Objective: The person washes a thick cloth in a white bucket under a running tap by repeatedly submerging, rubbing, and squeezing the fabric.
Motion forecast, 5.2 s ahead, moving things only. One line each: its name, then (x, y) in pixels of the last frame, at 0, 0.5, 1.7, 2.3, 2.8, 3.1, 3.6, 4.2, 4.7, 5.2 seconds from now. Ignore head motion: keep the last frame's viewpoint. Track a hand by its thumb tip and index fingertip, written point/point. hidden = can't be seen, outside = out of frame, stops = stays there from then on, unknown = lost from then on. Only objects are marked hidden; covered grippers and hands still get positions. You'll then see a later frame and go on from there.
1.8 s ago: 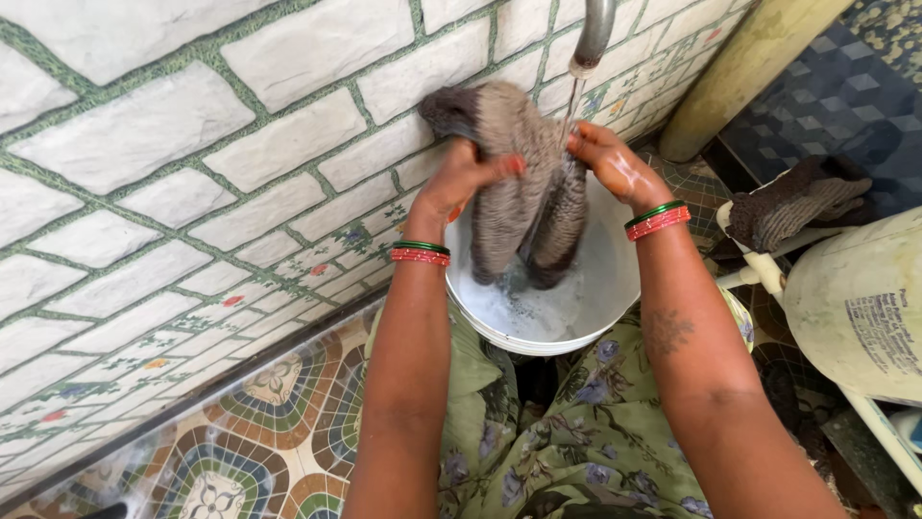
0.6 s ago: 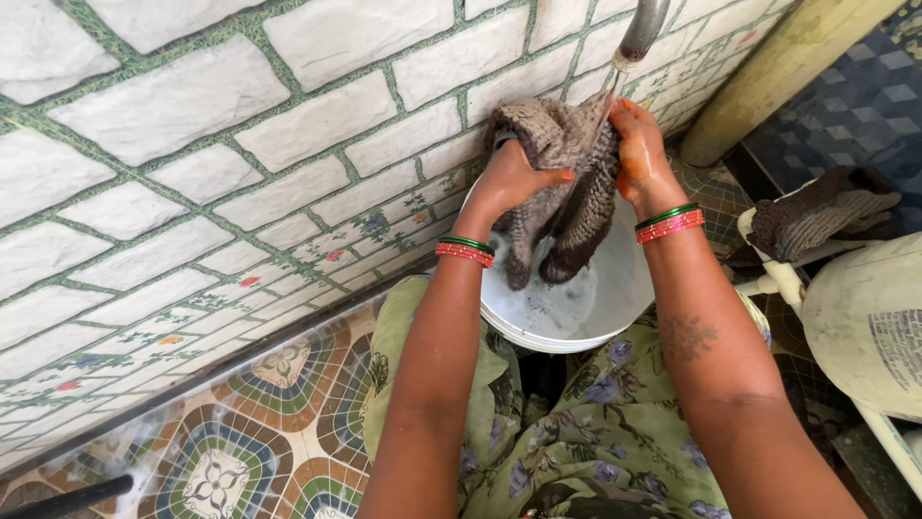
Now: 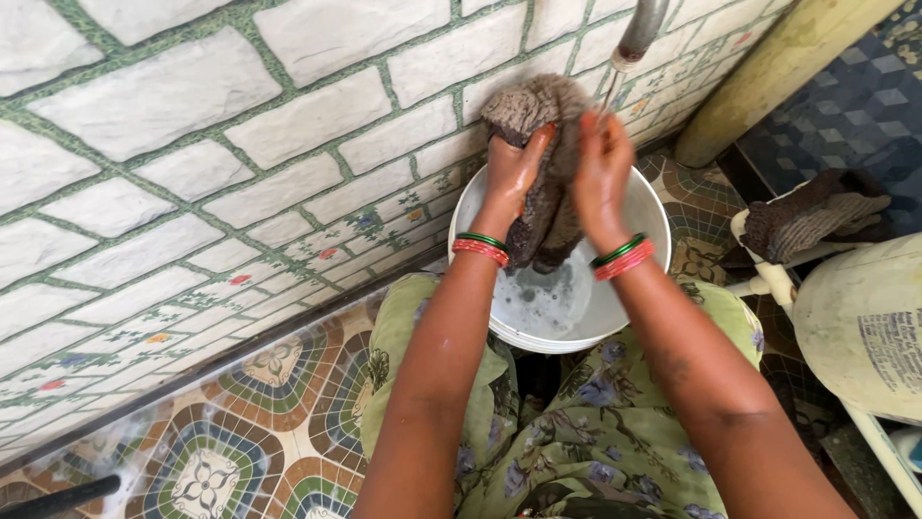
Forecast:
brown and beige knitted cloth: (549, 159) (551, 194) (549, 169) (557, 163) (596, 150) (596, 149) (556, 170) stops
left hand: (549, 128)/(546, 119) (538, 124)/(540, 134) (508, 102)/(537, 108) (522, 102)/(505, 129) (577, 212)/(559, 179) (575, 161)/(561, 143) (548, 131)/(536, 132) (556, 125)/(558, 138) (550, 115)/(561, 113) (545, 113)/(566, 114)
right hand: (591, 118)/(583, 136) (581, 115)/(580, 141) (572, 208)/(567, 163) (611, 113)/(595, 120) (678, 81)/(639, 75) (678, 83)/(638, 78) (597, 108)/(585, 120) (609, 101)/(587, 115) (577, 150)/(571, 102) (577, 105)/(567, 123)

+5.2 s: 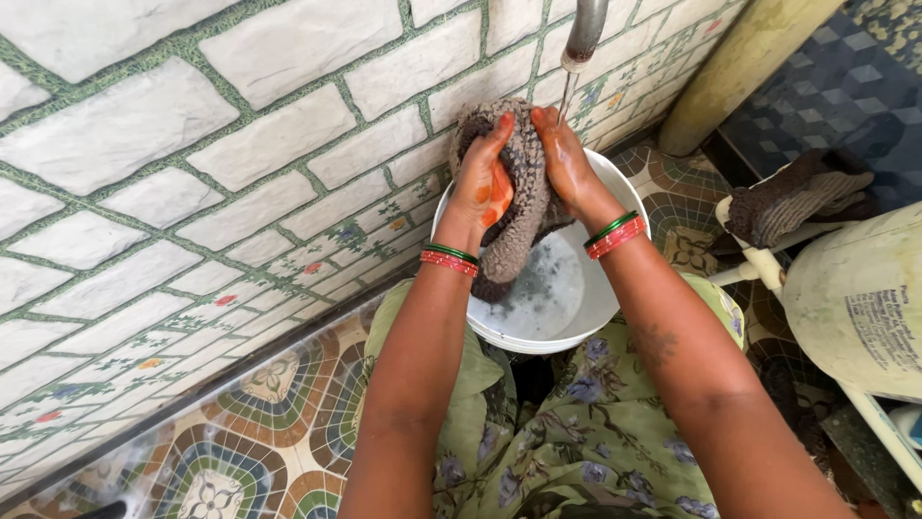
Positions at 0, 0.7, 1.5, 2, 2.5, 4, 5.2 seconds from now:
brown and beige knitted cloth: (521, 180) (519, 165) (544, 171) (543, 171) (552, 164) (553, 172) (500, 140)
left hand: (503, 119)/(528, 118) (527, 207)/(522, 173) (528, 138)/(520, 125) (531, 138)/(544, 135) (582, 211)/(500, 154) (573, 220)/(523, 106) (445, 120)/(447, 115)
right hand: (536, 108)/(531, 126) (560, 79)/(562, 127) (579, 109)/(576, 128) (571, 93)/(555, 84) (617, 82)/(589, 87) (576, 89)/(577, 62) (531, 169)/(530, 117)

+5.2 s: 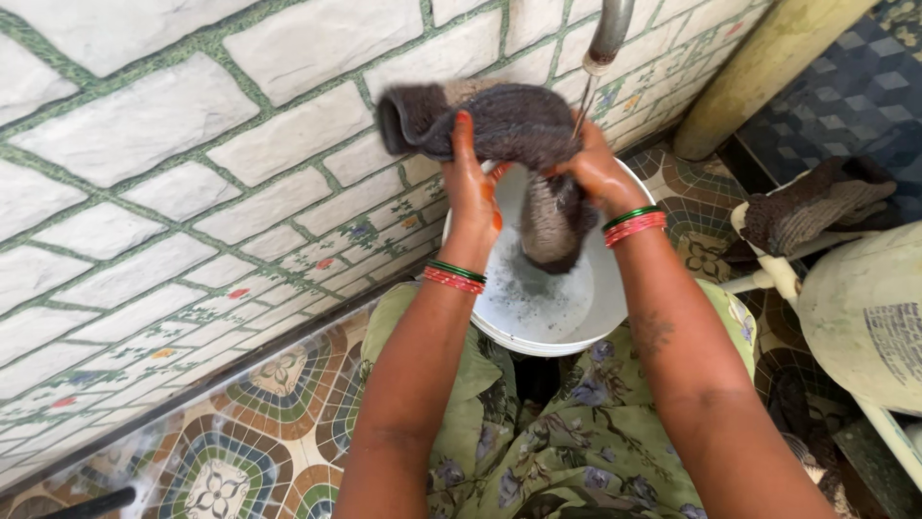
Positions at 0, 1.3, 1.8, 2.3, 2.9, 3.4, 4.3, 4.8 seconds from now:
brown and beige knitted cloth: (516, 141) (550, 196) (554, 198) (564, 162) (560, 158) (561, 182) (586, 139) (543, 167)
left hand: (462, 120)/(464, 115) (550, 185)/(542, 153) (579, 212)/(579, 192) (574, 185)/(555, 160) (492, 122)/(549, 119) (555, 150)/(547, 105) (598, 221)/(537, 150) (507, 185)/(502, 169)
right hand: (545, 171)/(546, 119) (589, 127)/(563, 146) (560, 146)/(535, 142) (533, 145)/(545, 130) (562, 224)/(552, 186) (564, 192)/(569, 64) (574, 113)/(582, 95) (595, 161)/(590, 97)

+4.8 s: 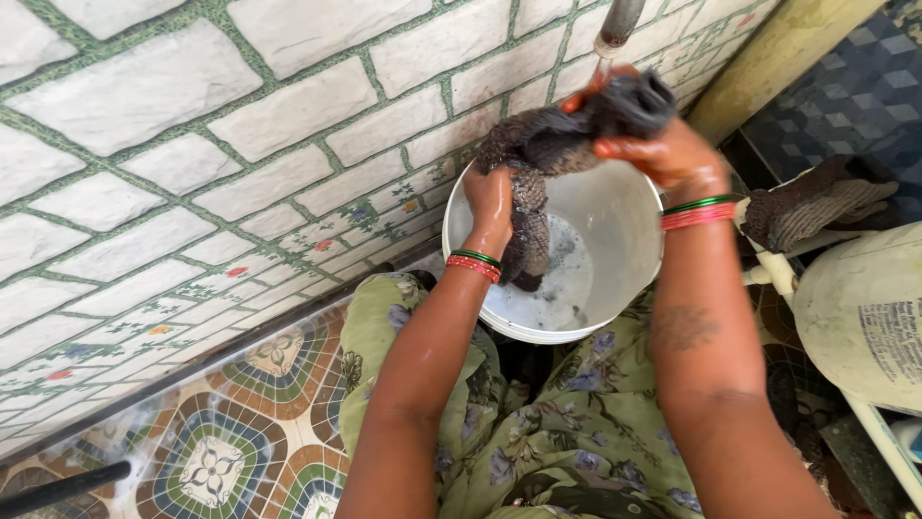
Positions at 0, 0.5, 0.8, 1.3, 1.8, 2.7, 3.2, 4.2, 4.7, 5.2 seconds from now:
brown and beige knitted cloth: (547, 151) (525, 149) (553, 150) (535, 167) (574, 157) (555, 130) (564, 134) (584, 141) (585, 123) (548, 177)
left hand: (510, 169)/(505, 154) (513, 151)/(491, 136) (540, 150)/(518, 116) (533, 155)/(525, 127) (496, 151)/(526, 212) (536, 150)/(546, 127) (551, 112)/(511, 84) (582, 173)/(573, 146) (597, 117)/(575, 94) (554, 98)/(540, 65)
right hand: (602, 146)/(599, 80) (617, 137)/(638, 82) (544, 149)/(546, 85) (534, 117)/(557, 108) (638, 95)/(605, 97) (587, 103)/(606, 50) (598, 86)/(576, 62) (685, 54)/(620, 41) (588, 150)/(568, 157) (581, 108)/(558, 109)

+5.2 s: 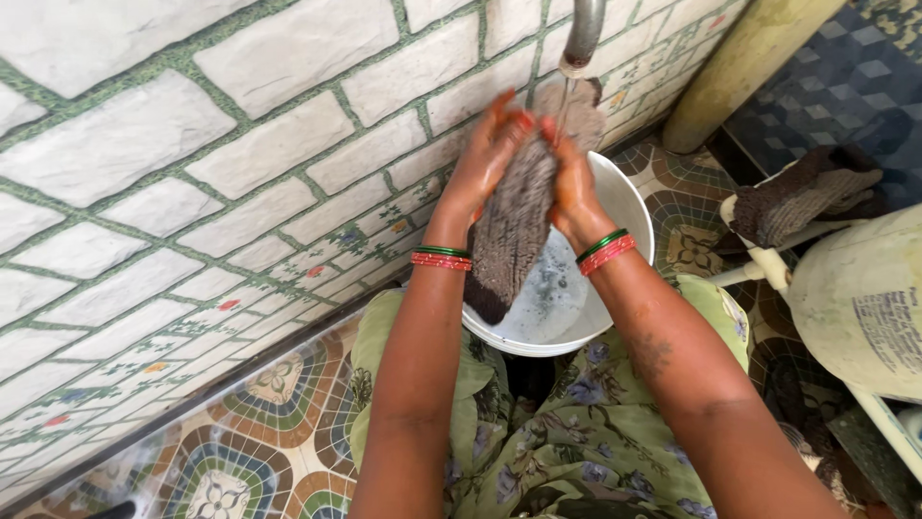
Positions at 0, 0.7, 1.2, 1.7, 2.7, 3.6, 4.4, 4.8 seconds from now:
brown and beige knitted cloth: (526, 195) (547, 183) (550, 187) (542, 190) (570, 137) (537, 170) (537, 172) (565, 184)
left hand: (522, 121)/(509, 88) (555, 207)/(528, 197) (553, 158)/(547, 145) (501, 120)/(507, 158) (577, 192)/(519, 96) (494, 123)/(510, 108) (546, 191)/(539, 169) (553, 196)/(559, 181)
right hand: (553, 126)/(532, 128) (562, 120)/(570, 123) (575, 111)/(576, 149) (595, 134)/(601, 41) (592, 102)/(609, 64) (519, 160)/(524, 123) (581, 111)/(559, 112) (673, 95)/(591, 78)

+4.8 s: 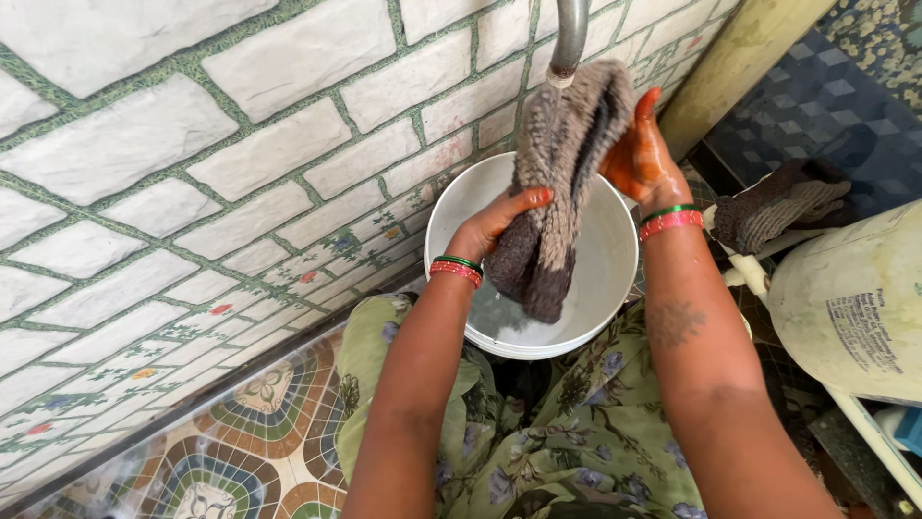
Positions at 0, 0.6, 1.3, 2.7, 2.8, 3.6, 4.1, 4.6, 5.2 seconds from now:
brown and beige knitted cloth: (559, 185) (561, 193) (579, 143) (526, 194) (531, 203) (528, 190) (530, 185) (562, 183) (598, 123)
left hand: (548, 196)/(553, 182) (585, 211)/(548, 174) (510, 166)/(517, 186) (528, 198)/(512, 165) (549, 222)/(534, 181) (580, 255)/(581, 250) (580, 252)/(596, 239) (586, 260)/(600, 242) (537, 203)/(538, 225)
right hand: (662, 96)/(583, 81) (551, 140)/(565, 105) (621, 73)/(635, 58) (535, 150)/(509, 170) (532, 147)/(514, 166) (497, 187)/(497, 142) (503, 197)/(511, 142) (529, 167)/(560, 116) (618, 86)/(659, 56)

